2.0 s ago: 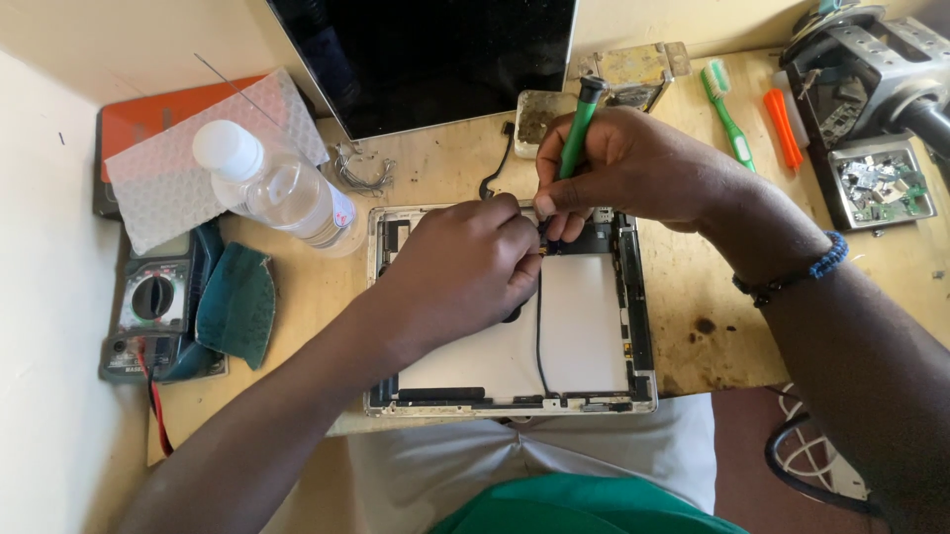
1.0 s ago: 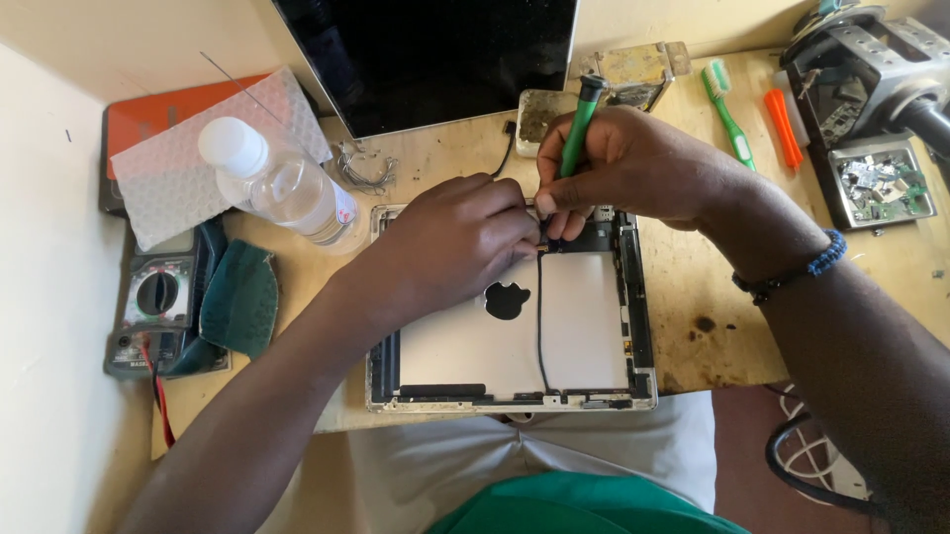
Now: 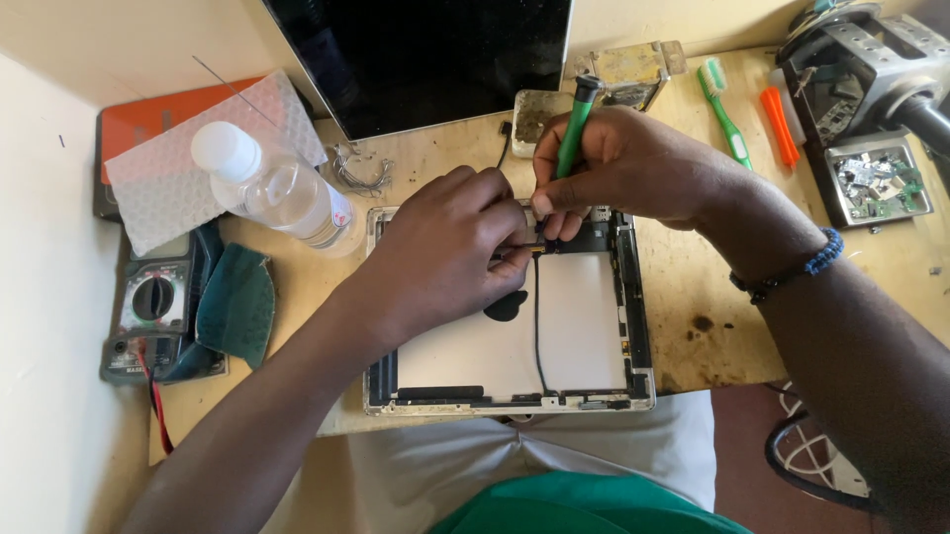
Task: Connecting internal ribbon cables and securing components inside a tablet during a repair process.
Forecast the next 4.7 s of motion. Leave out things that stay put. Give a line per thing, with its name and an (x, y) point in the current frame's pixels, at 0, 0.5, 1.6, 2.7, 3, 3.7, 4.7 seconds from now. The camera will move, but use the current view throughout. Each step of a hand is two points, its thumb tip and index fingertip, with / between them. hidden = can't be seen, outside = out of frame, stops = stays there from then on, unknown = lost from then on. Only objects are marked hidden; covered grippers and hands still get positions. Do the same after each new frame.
green precision screwdriver: (572, 138) (572, 138) (598, 186) (595, 188) (594, 186) (591, 189) (601, 182)
right hand: (537, 212)/(542, 199) (536, 212)/(540, 200) (564, 254)/(557, 239) (550, 251)/(528, 237) (547, 250)/(528, 236) (537, 271)/(523, 247) (548, 257)/(531, 242)

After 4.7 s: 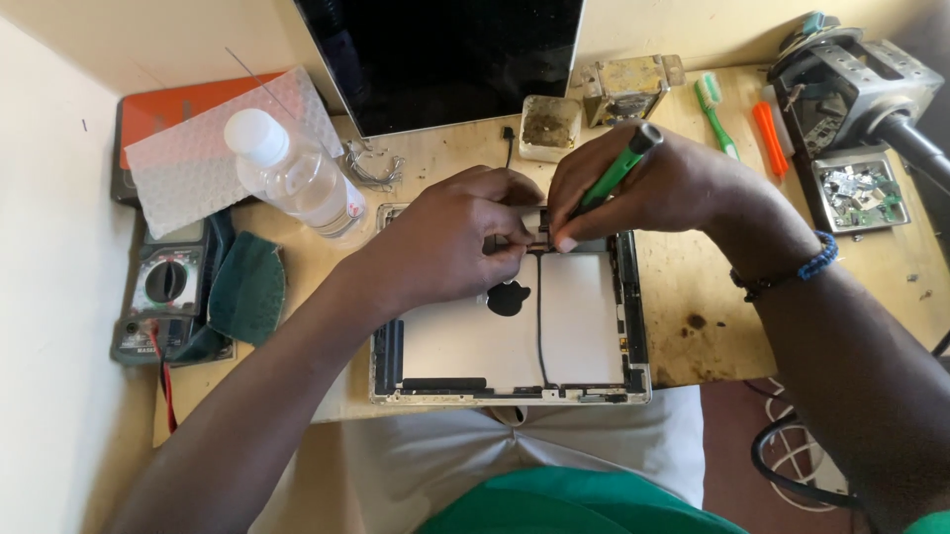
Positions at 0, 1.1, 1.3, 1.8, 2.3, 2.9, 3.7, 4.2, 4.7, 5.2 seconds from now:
green precision screwdriver: (610, 179) (610, 183) (615, 165) (617, 162) (613, 170) (669, 54) (689, 116) (696, 98) (701, 94) (707, 91)
open silver tablet housing: (511, 304) (511, 304) (511, 304) (511, 304) (511, 304) (511, 304) (521, 304) (535, 305) stops
left hand: (521, 252)/(523, 250) (526, 244)/(526, 238) (527, 235)/(528, 229) (532, 241)/(533, 226) (532, 237)/(537, 229) (503, 149)/(509, 143) (457, 205)/(467, 210) (473, 164)/(478, 170) (469, 156)/(472, 157) (445, 116)/(467, 117)
right hand: (557, 249)/(542, 235) (559, 251)/(543, 236) (562, 237)/(550, 218) (566, 239)/(551, 213) (565, 248)/(552, 227) (620, 103)/(615, 124) (617, 174)/(602, 160) (601, 142)/(599, 133) (599, 134)/(596, 125) (600, 130)/(599, 119)

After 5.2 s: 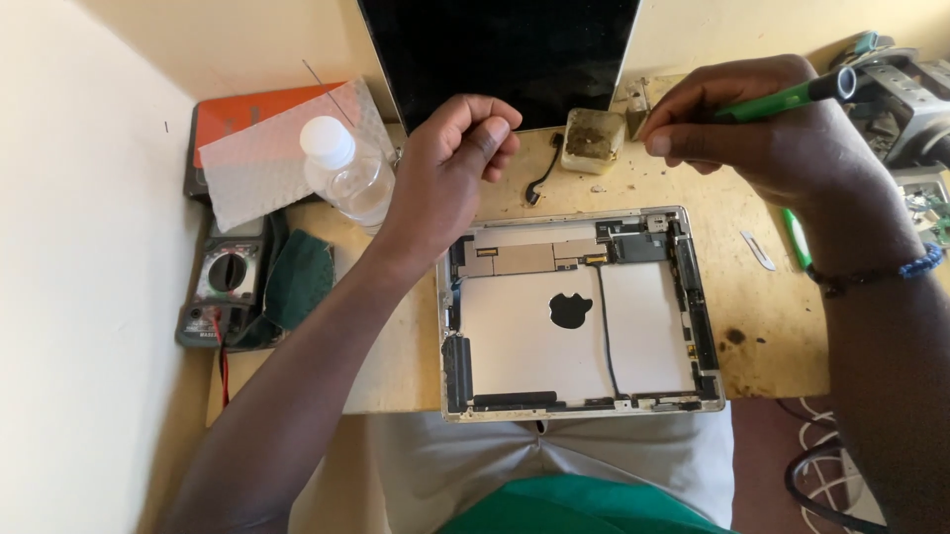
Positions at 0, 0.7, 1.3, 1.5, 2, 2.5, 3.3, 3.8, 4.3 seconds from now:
green precision screwdriver: (757, 108) (751, 110) (749, 112) (749, 112) (748, 113) (744, 115) (740, 117) (708, 122) (716, 120)
short black flex cable: (548, 169) (548, 169) (548, 169) (548, 169) (548, 169) (548, 169) (550, 161) (571, 161) (574, 167)
left hand: (499, 127)/(519, 128) (496, 124)/(517, 125) (498, 126)/(518, 127) (499, 127)/(520, 127) (503, 131)/(520, 132) (520, 154)/(523, 152) (531, 188)/(526, 188) (542, 165)/(546, 166) (538, 158)/(556, 153)
right hand: (648, 143)/(646, 133) (646, 146)/(644, 137) (644, 146)/(642, 138) (644, 148)/(642, 138) (644, 149)/(642, 142) (641, 150)/(638, 139) (639, 153)/(637, 142) (624, 141)/(613, 120) (621, 155)/(614, 145)

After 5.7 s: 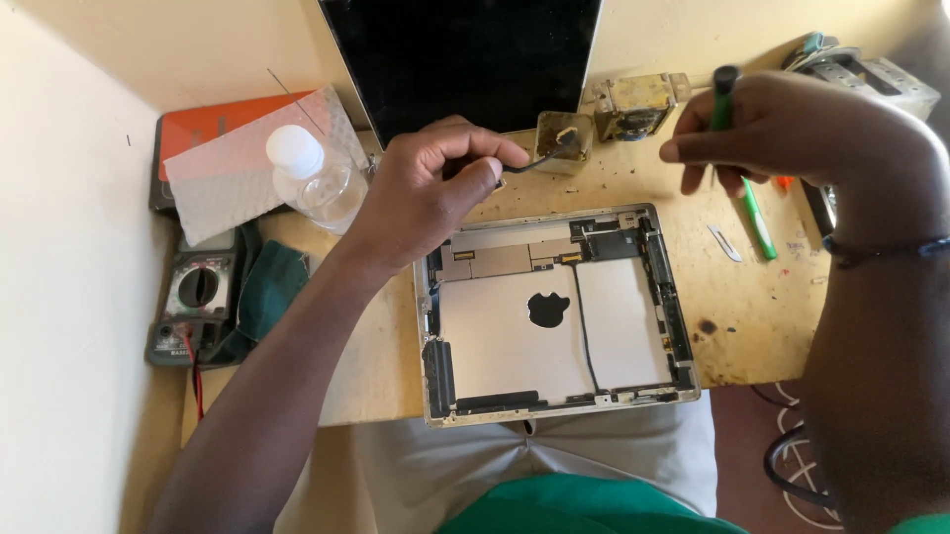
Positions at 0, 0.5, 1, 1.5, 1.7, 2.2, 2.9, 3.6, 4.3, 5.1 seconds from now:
green precision screwdriver: (721, 119) (682, 152) (679, 157) stops
open silver tablet housing: (552, 311) (552, 311) (552, 311) (552, 311) (552, 311) (573, 297) stops
short black flex cable: (534, 162) (530, 170) (503, 194) (485, 227) (491, 221) (505, 218) (502, 188) (497, 174) (496, 162) (485, 141)
left hand: (493, 165)/(524, 158) (488, 158)/(514, 164) (482, 187)/(501, 180) (449, 241)/(469, 226) (457, 232)/(472, 218) (470, 204)/(488, 200) (484, 190)/(505, 178) (465, 176)/(483, 163) (472, 207)/(495, 191) (461, 252)/(485, 170)
right hand: (670, 157)/(683, 189) (686, 171)/(692, 166) (525, 188)/(511, 171) (506, 216)/(488, 219) (511, 209)/(493, 221) (518, 208)/(506, 205) (526, 183)/(514, 174) (475, 286)/(464, 290) (480, 328)/(466, 322) (499, 261)/(489, 230)

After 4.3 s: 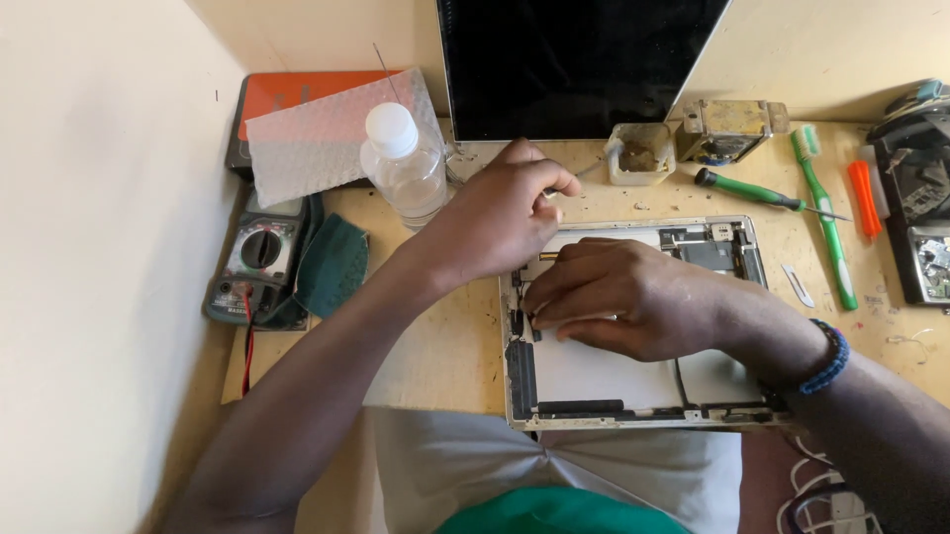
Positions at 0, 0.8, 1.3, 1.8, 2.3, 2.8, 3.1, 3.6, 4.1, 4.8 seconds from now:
short black flex cable: (586, 169) (580, 146) (566, 147) (557, 158) stops
left hand: (550, 211)/(574, 198) (532, 254)/(570, 175) (533, 290)/(554, 177) (534, 304)/(544, 174) (532, 306)/(546, 181) (533, 307)/(545, 195) (532, 305)/(545, 190) (532, 306)/(540, 213) (534, 306)/(541, 207) (536, 307)/(537, 218)
right hand: (551, 335)/(535, 327) (571, 270)/(565, 236) (584, 260)/(584, 231) (581, 259)/(553, 241) (607, 264)/(534, 269) (598, 265)/(533, 268) (605, 261)/(534, 269) (597, 266)/(534, 259) stops

